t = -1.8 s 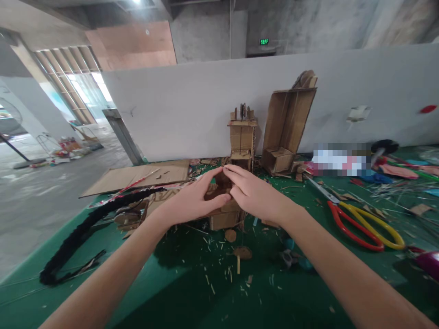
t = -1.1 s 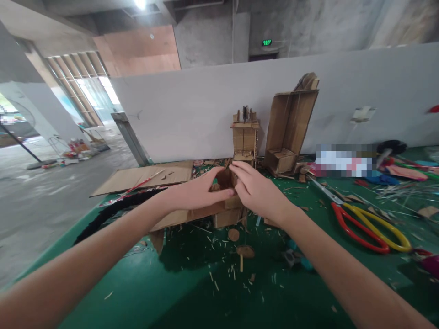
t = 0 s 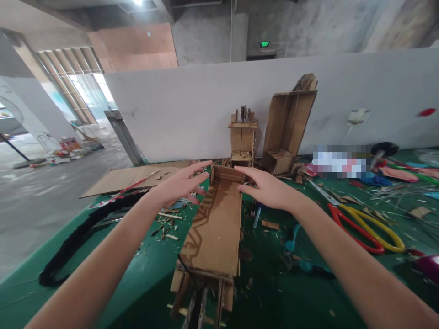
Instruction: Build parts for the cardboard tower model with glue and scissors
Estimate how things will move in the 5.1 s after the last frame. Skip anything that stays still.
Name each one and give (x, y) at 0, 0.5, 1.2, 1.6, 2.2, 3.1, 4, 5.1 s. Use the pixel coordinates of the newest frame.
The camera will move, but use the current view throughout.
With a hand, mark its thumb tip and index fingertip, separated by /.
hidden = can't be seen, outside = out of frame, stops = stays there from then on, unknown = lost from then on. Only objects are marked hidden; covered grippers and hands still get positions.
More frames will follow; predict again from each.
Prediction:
blue hot glue gun: hidden hidden (283, 187) (288, 184) (244, 187) (239, 187) (238, 187) (282, 195)
right hand: (240, 185)/(233, 166) (241, 187)/(235, 165) (285, 192)/(288, 192) (262, 194)/(264, 198) (234, 196)/(229, 196) (231, 195)/(226, 194) (229, 197)/(225, 194) (263, 206)/(257, 199)

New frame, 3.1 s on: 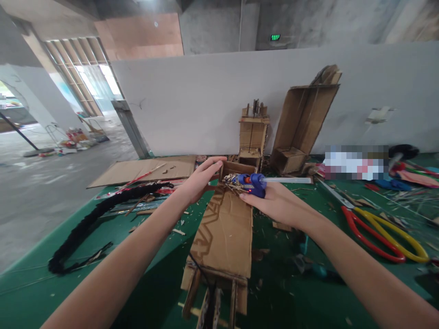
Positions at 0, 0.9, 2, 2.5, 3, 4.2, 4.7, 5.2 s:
blue hot glue gun: (251, 184) (250, 185) (300, 194) (297, 203) (297, 206) (292, 202) (310, 209) (310, 209)
right hand: (242, 192)/(236, 190) (240, 194)/(235, 191) (278, 206)/(269, 198) (282, 213)/(273, 209) (281, 213)/(281, 221) (300, 211)/(299, 198) (263, 163)/(258, 148) (252, 172)/(249, 165)

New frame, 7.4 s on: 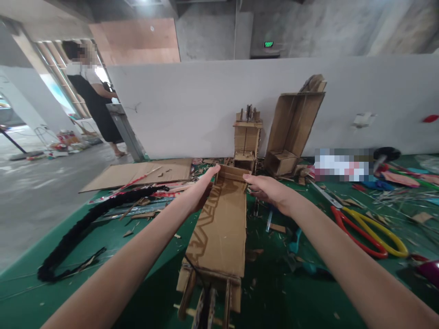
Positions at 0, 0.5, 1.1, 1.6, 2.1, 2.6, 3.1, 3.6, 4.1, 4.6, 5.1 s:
long cardboard tower model with printed markings: (218, 235) (220, 239) (170, 207) (176, 187) (191, 187) (191, 190) stops
small round cardboard disc: hidden hidden (243, 235) (243, 235) (243, 235) (243, 235) (243, 235) (243, 235) (243, 234) (227, 216) (234, 236)
cardboard disc with wooden peg and string: (253, 254) (253, 254) (253, 254) (253, 254) (253, 254) (253, 254) (253, 254) (253, 254) (260, 241) hidden hidden
right hand: (244, 174)/(245, 181) (245, 172)/(235, 182) (241, 200)/(232, 161) (232, 201)/(223, 170) (229, 171)/(220, 166) (231, 175)/(223, 169) (246, 183)/(242, 165) (261, 238)/(247, 233) (259, 236)/(256, 236) (251, 241)/(248, 232) (247, 240)/(240, 239)

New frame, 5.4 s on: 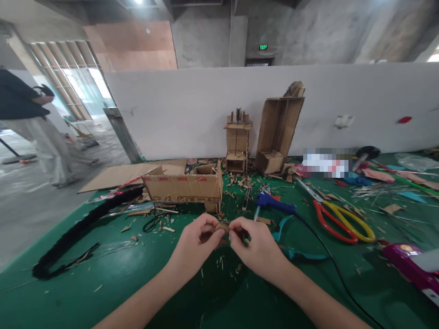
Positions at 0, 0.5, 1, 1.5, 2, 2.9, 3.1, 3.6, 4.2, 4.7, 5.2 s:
small round cardboard disc: (222, 228) (204, 216) (215, 229) (215, 233) (191, 155) (201, 158) (203, 160) (210, 163) (212, 165) (216, 168) (218, 170)
cardboard disc with wooden peg and string: hidden (225, 226) (232, 242) (238, 246) (232, 254) (252, 257) (259, 249) (264, 251) (268, 249) (268, 253) (266, 268)
left hand: (225, 230)/(220, 231) (209, 215)/(206, 210) (220, 228)/(218, 230) (219, 233)/(224, 227) (198, 153)/(196, 147) (206, 160)/(209, 154) (208, 161)/(211, 154) (210, 166)/(214, 154) (212, 168)/(212, 153) (213, 171)/(219, 161) (212, 174)/(220, 164)
right hand: (234, 233)/(229, 238) (231, 227)/(226, 214) (233, 220)/(233, 223) (236, 200)/(234, 189) (226, 177)/(222, 152) (215, 182)/(205, 171) (217, 180)/(207, 174) (218, 175)/(219, 185) (221, 176)/(224, 187) stops

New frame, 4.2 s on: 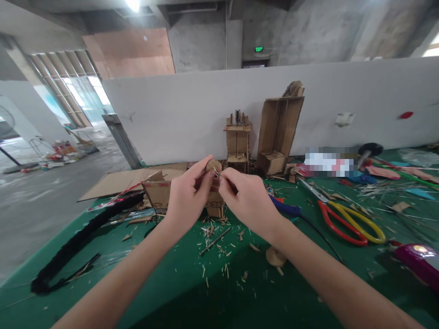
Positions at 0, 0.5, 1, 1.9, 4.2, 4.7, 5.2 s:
small round cardboard disc: (213, 169) (218, 172) (220, 174) (218, 169) (217, 262) stops
cardboard disc with wooden peg and string: (276, 257) (277, 262) (275, 278) (257, 241) (232, 270) stops
left hand: (213, 173)/(213, 158) (214, 176)/(220, 165) (213, 180)/(222, 169) (217, 177)/(216, 161) (148, 214)/(149, 220) unknown
right hand: (223, 181)/(226, 193) (225, 180)/(226, 191) (224, 180)/(228, 191) (222, 174)/(224, 188) (254, 228)/(243, 222) (260, 224)/(248, 216) (274, 208)/(264, 201)

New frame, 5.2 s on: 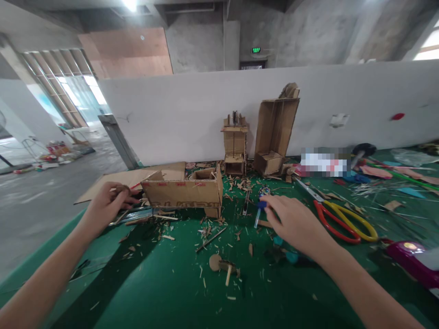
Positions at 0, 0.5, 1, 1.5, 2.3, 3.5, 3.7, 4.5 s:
scissors with red and yellow handles: (335, 215) (335, 215) (328, 208) (324, 194) (238, 218) (239, 220) stops
small cardboard scrap: (119, 193) (161, 197) (219, 203) (205, 182) (205, 171) (210, 179) (212, 177) (213, 175)
left hand: (137, 189)/(131, 190) (188, 233)/(186, 235) (227, 204)/(229, 210) (210, 182)/(212, 187) (210, 172)/(204, 176) (218, 180)/(215, 184) (218, 179)/(214, 184) (214, 177)/(214, 185)
right hand: (270, 207)/(260, 201) (308, 213)/(303, 212) (330, 217)/(332, 211) (304, 185)/(300, 199) (228, 225)/(232, 213) (231, 224)/(240, 223) (231, 221)/(242, 222) (231, 238)/(235, 218)

